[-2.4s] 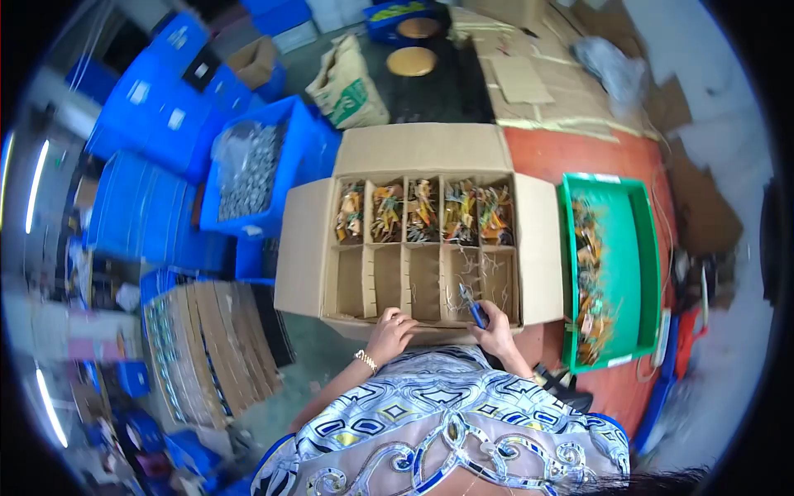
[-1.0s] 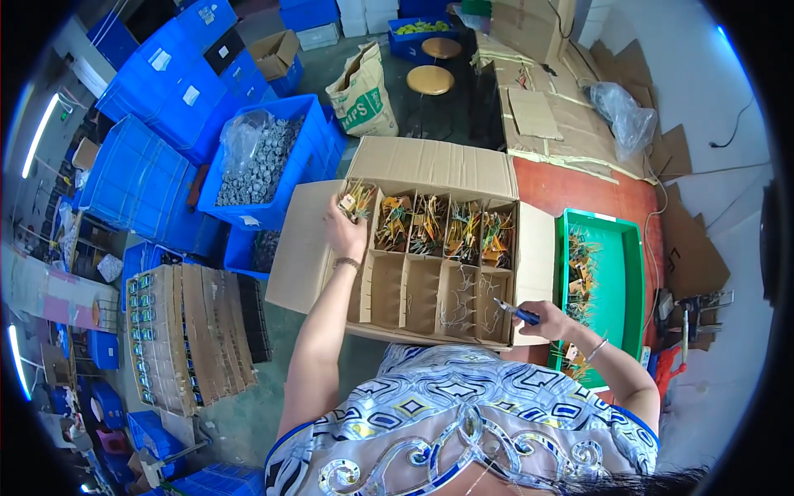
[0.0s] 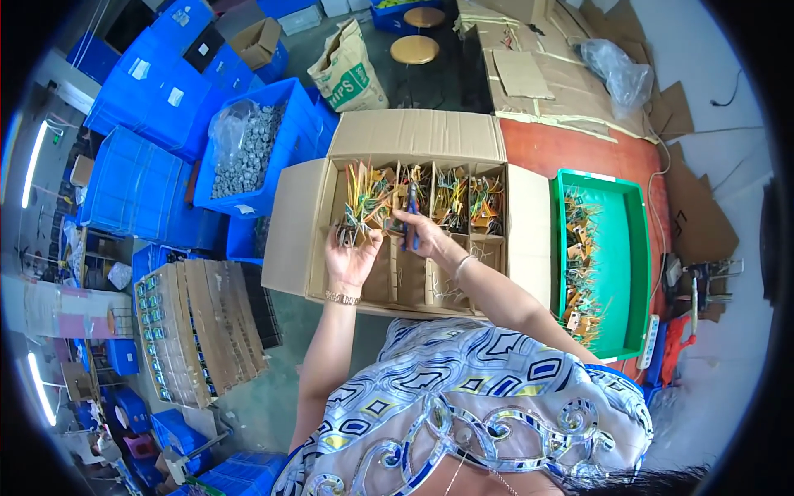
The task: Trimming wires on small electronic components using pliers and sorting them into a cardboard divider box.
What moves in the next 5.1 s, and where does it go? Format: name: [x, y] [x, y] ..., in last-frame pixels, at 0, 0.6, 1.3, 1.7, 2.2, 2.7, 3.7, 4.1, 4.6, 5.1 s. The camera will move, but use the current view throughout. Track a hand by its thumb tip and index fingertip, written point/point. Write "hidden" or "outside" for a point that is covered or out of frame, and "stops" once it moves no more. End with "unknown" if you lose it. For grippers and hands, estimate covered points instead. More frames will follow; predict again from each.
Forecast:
blue-handled cutting pliers: [412, 213] [422, 175] [415, 278] [402, 280] [405, 278] [413, 276] [441, 246] [427, 269] [421, 263] [415, 265]
bundle of wired circuit boards: [361, 208] [330, 240] [360, 248] [351, 256] [355, 256] [366, 264] [328, 253] [368, 262] [362, 258] [368, 260]
left hand: [340, 217]/[352, 210] [309, 252]/[322, 234] [339, 258]/[340, 238] [342, 276]/[325, 245] [346, 283]/[328, 249] [350, 285]/[342, 252] [313, 262]/[326, 236] [364, 273]/[336, 246] [377, 279]/[375, 264] [380, 285]/[388, 274]
right hand: [398, 209]/[397, 211] [411, 186]/[419, 183] [441, 290]/[429, 257] [440, 294]/[423, 256] [441, 290]/[423, 256] [441, 289]/[428, 280] [426, 261]/[434, 246] [457, 278]/[452, 247] [463, 278]/[447, 243] [468, 274]/[449, 238]

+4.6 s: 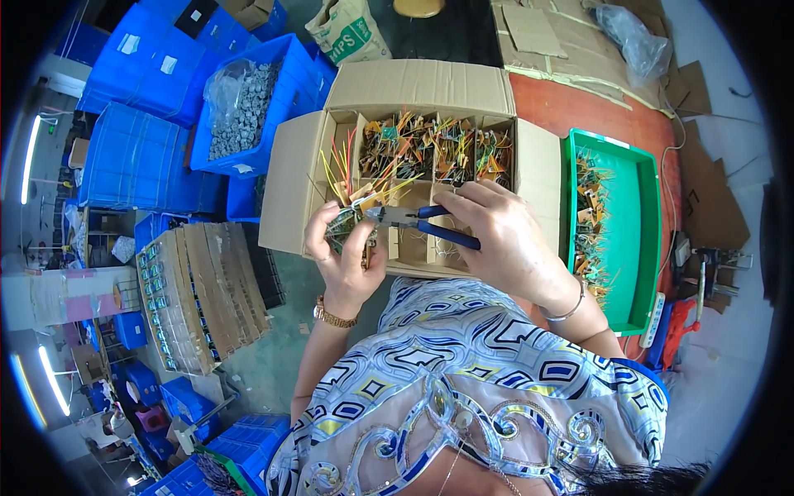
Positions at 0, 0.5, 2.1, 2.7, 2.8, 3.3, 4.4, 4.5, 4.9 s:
blue-handled cutting pliers: [419, 219] [413, 222] [391, 183] [397, 186] [400, 185] [392, 180] [597, 172] [607, 161] [602, 137]
bundle of wired circuit boards: [356, 213] [363, 216] [387, 253] [385, 256] [384, 254] [353, 234] [585, 162] [583, 158] [584, 149]
left hand: [373, 236]/[369, 220] [375, 243]/[383, 231] [384, 265]/[386, 247] [377, 269]/[377, 251] [374, 268]/[372, 247] [323, 233]/[341, 208] [409, 211]/[414, 198] [385, 227]/[389, 220] [368, 195]/[358, 183]
right hand: [466, 237]/[448, 197] [471, 233]/[451, 192] [394, 211]/[395, 200] [389, 228]/[392, 214] [388, 228]/[392, 211] [386, 216]/[391, 202] [584, 155]/[575, 153] [592, 145]/[588, 151] [589, 133]/[592, 135]

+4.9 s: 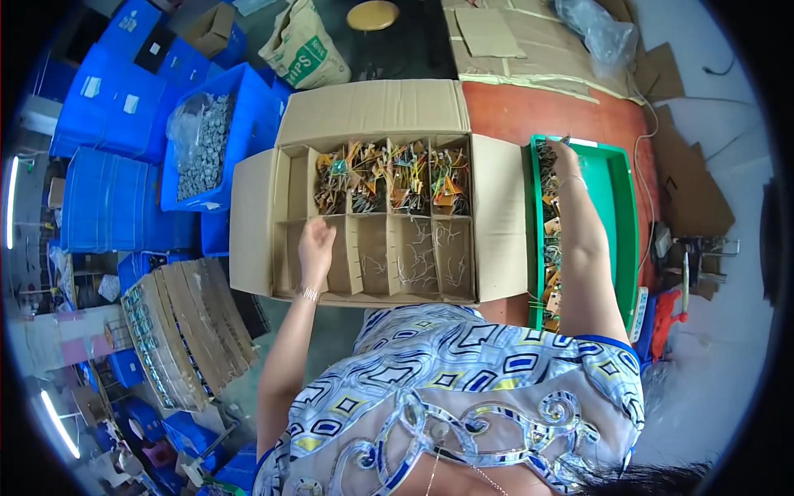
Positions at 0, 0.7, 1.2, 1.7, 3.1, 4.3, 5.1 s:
blue-handled cutting pliers: [564, 141] [418, 168] [375, 185] [392, 220] [374, 248] [334, 231] [414, 213]
bundle of wired circuit boards: [333, 175] [307, 173] [289, 216] [331, 252] [322, 237] [319, 235] [306, 259]
bundle of wired circuit boards: [368, 180] [398, 177] [363, 241] [344, 250] hidden hidden hidden
left hand: [335, 229]/[325, 217] [315, 192]/[315, 181] [299, 230]/[297, 217] [320, 245]/[322, 230] [307, 233]/[322, 223] [334, 251]/[316, 226] [308, 256]/[301, 235]
right hand: [550, 140]/[554, 141] [403, 188]/[422, 164] [361, 208]/[369, 198] [376, 207]/[373, 210] [404, 258]/[393, 230] [353, 244]/[352, 227] [403, 239]/[402, 219]

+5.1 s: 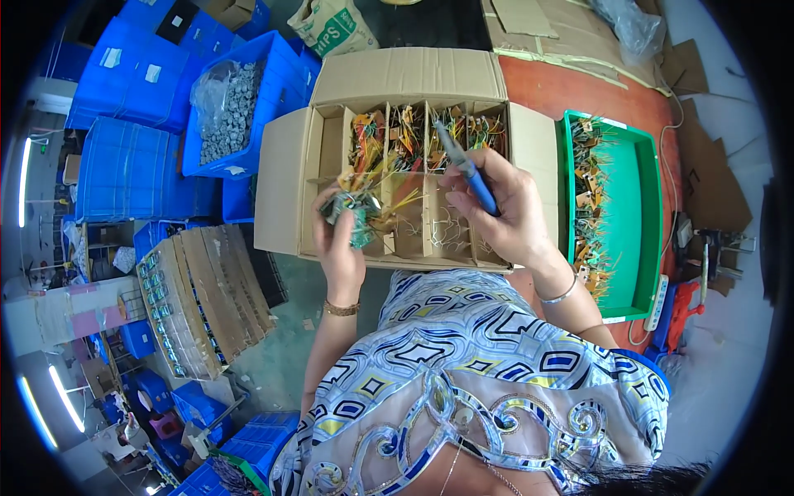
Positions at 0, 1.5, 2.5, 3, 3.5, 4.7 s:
blue-handled cutting pliers: [469, 171] [426, 228] [429, 236] [432, 244] [429, 247] [465, 158]
bundle of wired circuit boards: [359, 211] [385, 225] [399, 233] [398, 238] [398, 238] [385, 221]
left hand: [351, 212]/[344, 190] [384, 246]/[393, 253] [386, 261]/[389, 263] [382, 274]/[384, 270] [380, 273]/[376, 272] [373, 225]/[360, 210]
right hand: [457, 198]/[457, 177] [461, 242]/[450, 225] [456, 263]/[446, 255] [450, 271]/[439, 269] [448, 273]/[432, 273] [440, 198]/[438, 188]

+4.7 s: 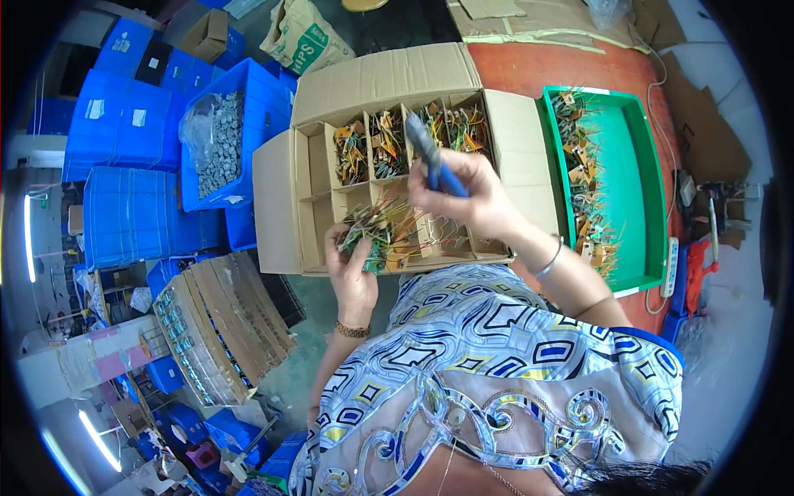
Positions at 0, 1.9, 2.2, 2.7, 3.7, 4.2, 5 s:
blue-handled cutting pliers: [435, 161] [499, 168] [564, 149] [607, 113] [486, 197] [399, 235] [417, 220]
bundle of wired circuit boards: [372, 236] [466, 173] [554, 128] [587, 111] [574, 116] stops
bundle of wired circuit boards: [351, 153] [351, 153] [351, 153] [351, 153] [334, 161] [333, 220] [342, 219]
left hand: [368, 238]/[353, 226] [446, 185]/[448, 172] [439, 188]/[437, 170] [345, 206]/[336, 200] [338, 148]/[327, 130] [320, 210]/[326, 191] [352, 228]/[335, 199]
right hand: [417, 206]/[414, 196] [480, 174]/[471, 161] [564, 126]/[558, 122] [559, 103]/[566, 109] [514, 186]/[469, 184] [416, 261]/[400, 222] [434, 225]/[428, 190]

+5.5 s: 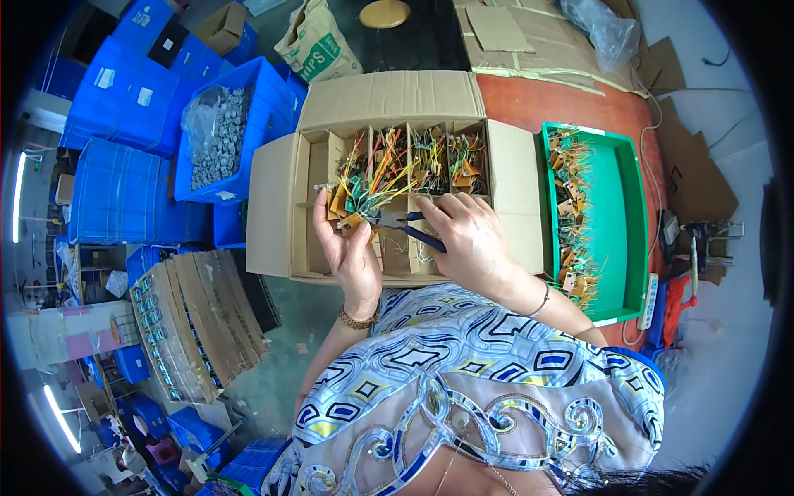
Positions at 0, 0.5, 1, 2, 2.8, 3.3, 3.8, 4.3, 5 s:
blue-handled cutting pliers: [407, 224] [412, 221] [475, 196] [389, 214] [384, 257] [432, 167] [445, 172] [426, 190] [443, 187]
bundle of wired circuit boards: [359, 201] [369, 201] [366, 208] [364, 222] [358, 218] [382, 228] [386, 230] [390, 224] [368, 208]
left hand: [367, 223]/[327, 189] [373, 226]/[334, 187] [333, 215]/[348, 190] [332, 210]/[351, 193] [330, 209]/[355, 194] [357, 222]/[378, 206] [368, 225]/[386, 207] [345, 203]/[365, 197] [338, 203]/[370, 193]
right hand: [438, 236]/[423, 195] [446, 231]/[430, 202] [464, 245]/[444, 222] [390, 228]/[394, 209] [399, 254]/[398, 235] [405, 200]/[422, 186] [424, 190]/[437, 177] [411, 204]/[413, 200] [413, 213]/[416, 199]

